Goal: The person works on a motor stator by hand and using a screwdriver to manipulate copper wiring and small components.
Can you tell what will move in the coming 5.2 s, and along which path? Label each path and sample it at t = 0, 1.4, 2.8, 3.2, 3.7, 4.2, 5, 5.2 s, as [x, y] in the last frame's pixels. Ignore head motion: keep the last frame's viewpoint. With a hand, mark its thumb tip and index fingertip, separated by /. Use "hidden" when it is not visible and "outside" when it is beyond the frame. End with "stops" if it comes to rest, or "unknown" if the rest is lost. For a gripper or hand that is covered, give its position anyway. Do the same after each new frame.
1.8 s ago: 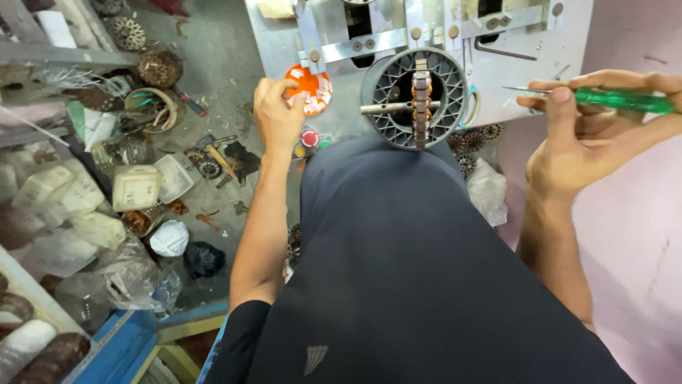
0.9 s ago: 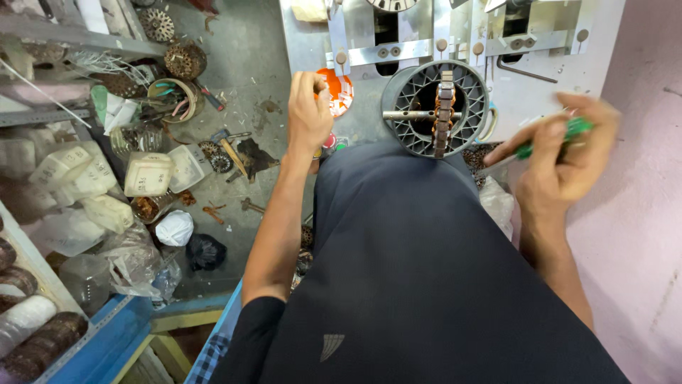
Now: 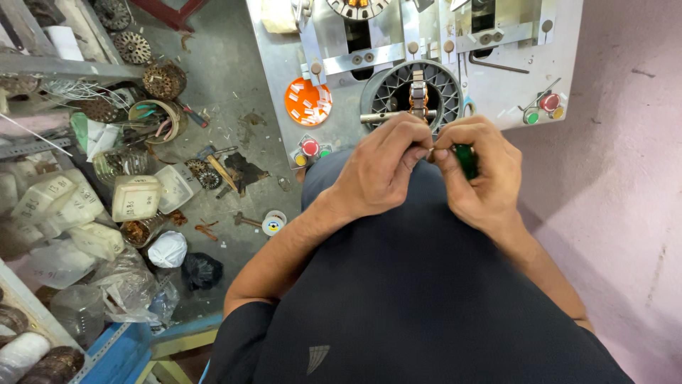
green-handled screwdriver: [466, 161] [443, 146] [459, 122] [518, 110] [502, 128] [455, 158] [493, 97] [479, 81]
small white insulation piece: [430, 151] [426, 119] [429, 117] hidden hidden hidden hidden hidden
left hand: [422, 148]/[424, 140] [414, 117]/[425, 96] [409, 123]/[425, 92] [401, 123]/[423, 79] [429, 154]/[430, 69] [412, 124]/[425, 91] [411, 120]/[427, 100] [412, 119]/[428, 100]
right hand: [438, 145]/[445, 141] [429, 127]/[432, 121] [436, 128]/[443, 112] [530, 102]/[547, 93] [472, 123]/[546, 109] [438, 141]/[479, 164] [464, 98]/[519, 80] [457, 97]/[500, 66]

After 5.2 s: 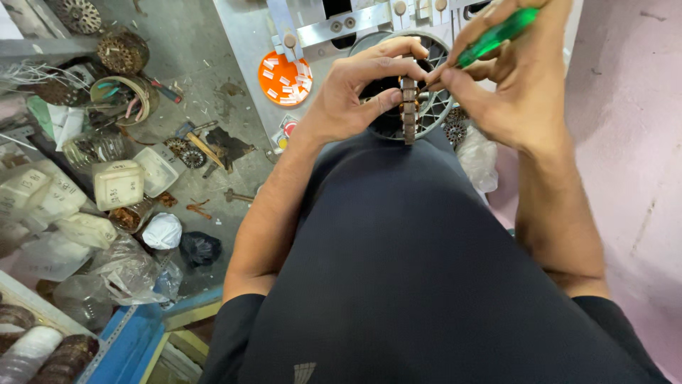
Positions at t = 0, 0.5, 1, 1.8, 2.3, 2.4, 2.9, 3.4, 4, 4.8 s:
green-handled screwdriver: [480, 49] [570, 77] [511, 81] [457, 143] [464, 135] [456, 132] [471, 118] [466, 122] [459, 122] [476, 92]
small white insulation piece: hidden hidden [295, 68] [385, 116] [423, 126] [424, 125] [433, 101] [428, 93] [425, 93] [431, 101]
left hand: [400, 97]/[418, 74] [329, 68]/[323, 59] [309, 72]/[294, 73] [369, 123]/[362, 111] [415, 130]/[411, 119] [418, 130]/[417, 118] [394, 101]/[409, 49] [405, 96]/[421, 57] [408, 91]/[421, 63] [409, 101]/[424, 62]
right hand: [452, 69]/[505, 30] [504, 71]/[555, 53] [488, 82]/[550, 60] [414, 133]/[416, 117] [431, 117]/[435, 112] [431, 118]/[436, 113] [438, 105]/[447, 98] [431, 98]/[440, 88] [426, 99]/[433, 94] [434, 102]/[438, 89]

